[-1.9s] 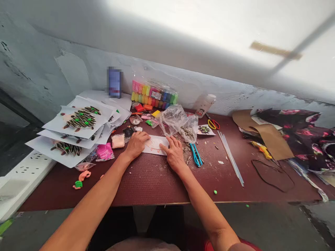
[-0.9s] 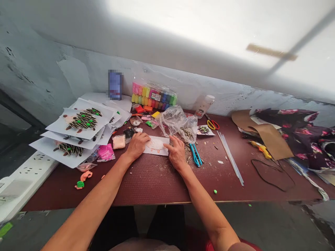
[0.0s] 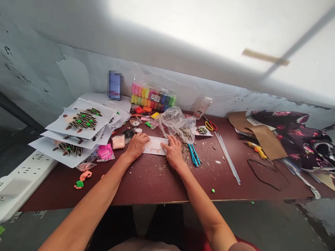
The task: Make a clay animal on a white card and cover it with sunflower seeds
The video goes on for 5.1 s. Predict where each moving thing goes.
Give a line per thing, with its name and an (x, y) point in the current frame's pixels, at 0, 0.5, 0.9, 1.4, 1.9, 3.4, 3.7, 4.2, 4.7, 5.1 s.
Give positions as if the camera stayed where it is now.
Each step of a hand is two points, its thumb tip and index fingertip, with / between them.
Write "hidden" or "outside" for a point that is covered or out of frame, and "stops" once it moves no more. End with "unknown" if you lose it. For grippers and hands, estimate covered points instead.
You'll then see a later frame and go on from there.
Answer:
small plastic packet of white clay: (138, 130) (138, 130) (138, 130) (138, 130) (138, 130) (159, 134) (157, 135) (158, 139) (161, 137) (157, 137)
left hand: (145, 140)/(150, 142) (146, 140)/(150, 142) (145, 140)/(150, 143) (146, 140)/(150, 142) (141, 139)/(148, 139) (160, 134)/(158, 138) (157, 134)/(151, 137) (159, 137)/(152, 139) (157, 134)/(152, 136) (158, 137)/(148, 137)
right hand: (166, 148)/(159, 144) (163, 149)/(156, 146) (159, 149)/(152, 147) (159, 151)/(151, 148) (159, 144)/(154, 142) (162, 136)/(161, 139) (159, 137)/(159, 140) (161, 137)/(160, 141) (163, 135)/(159, 136) (161, 136)/(159, 136)

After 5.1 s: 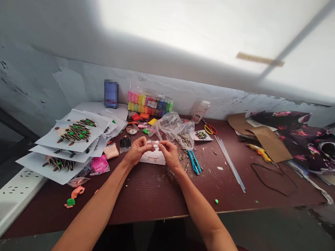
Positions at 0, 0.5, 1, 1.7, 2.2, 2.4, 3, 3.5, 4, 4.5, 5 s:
small plastic packet of white clay: (154, 145) (153, 145) (152, 145) (150, 141) (138, 136) (139, 137) (141, 138) (140, 138) (138, 136) (146, 139) (147, 141)
left hand: (154, 145)/(145, 146) (154, 148)/(145, 147) (153, 145)/(145, 141) (151, 143)/(147, 139) (142, 137)/(139, 135) (142, 138)/(139, 137) (144, 141)/(140, 138) (142, 140)/(139, 138) (139, 133)/(139, 134) (144, 137)/(143, 139) (146, 143)/(147, 139)
right hand: (158, 144)/(156, 144) (156, 145)/(156, 145) (158, 145)/(156, 144) (161, 144)/(158, 143) (155, 149)/(151, 149) (154, 151)/(151, 151) (154, 154)/(152, 153) (158, 156)/(154, 155) (157, 146)/(154, 144) (150, 140)/(149, 140) (151, 142)/(149, 142)

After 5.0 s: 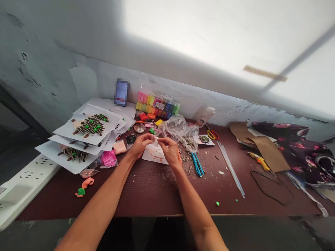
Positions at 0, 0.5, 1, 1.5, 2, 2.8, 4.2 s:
small plastic packet of white clay: (155, 140) (156, 141) (144, 134) (139, 132) (140, 136) stops
left hand: (154, 142)/(154, 139) (158, 142)/(159, 140) (145, 136)/(147, 135) (141, 139)/(145, 134) (147, 145)/(154, 142) (144, 152)/(153, 144) (144, 152)/(153, 144)
right hand: (159, 141)/(156, 141) (158, 142)/(155, 143) (164, 144)/(161, 144) (165, 151)/(157, 148) (160, 153)/(155, 151) (160, 153)/(154, 151) (165, 156)/(157, 151)

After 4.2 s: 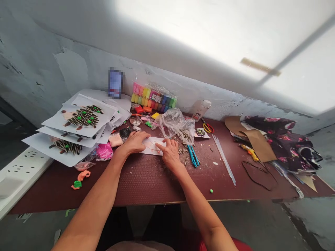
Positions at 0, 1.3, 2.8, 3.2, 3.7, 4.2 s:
right hand: (162, 148)/(154, 144) (161, 146)/(157, 142) (163, 152)/(156, 145) (164, 153)/(156, 146) (158, 151)/(153, 146) (153, 151)/(150, 146)

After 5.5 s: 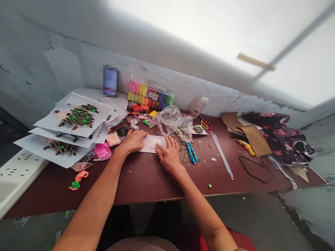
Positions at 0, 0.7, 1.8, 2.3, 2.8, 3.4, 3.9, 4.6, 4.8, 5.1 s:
right hand: (157, 150)/(156, 146) (149, 152)/(150, 146) (155, 148)/(156, 141) (158, 148)/(158, 143) (156, 145)/(156, 141) (152, 142)/(153, 140) (150, 144)/(150, 140) stops

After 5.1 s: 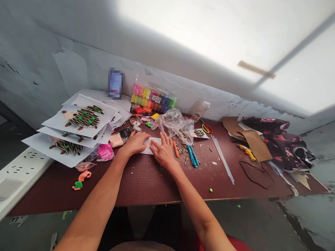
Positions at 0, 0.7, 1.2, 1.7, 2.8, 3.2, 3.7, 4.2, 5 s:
left hand: (143, 143)/(151, 138) (142, 143)/(150, 138) (142, 140)/(149, 137) (141, 139)/(148, 137) (141, 140)/(149, 138) (141, 140)/(149, 138) (142, 140)/(149, 138) (142, 140)/(149, 139) (137, 130)/(139, 128)
right hand: (150, 147)/(151, 142) (152, 151)/(152, 146) (156, 155)/(157, 148) (158, 156)/(158, 150) (159, 152)/(160, 146) (160, 149)/(160, 144) (158, 148)/(158, 144) (156, 151)/(157, 146) (166, 136)/(163, 137)

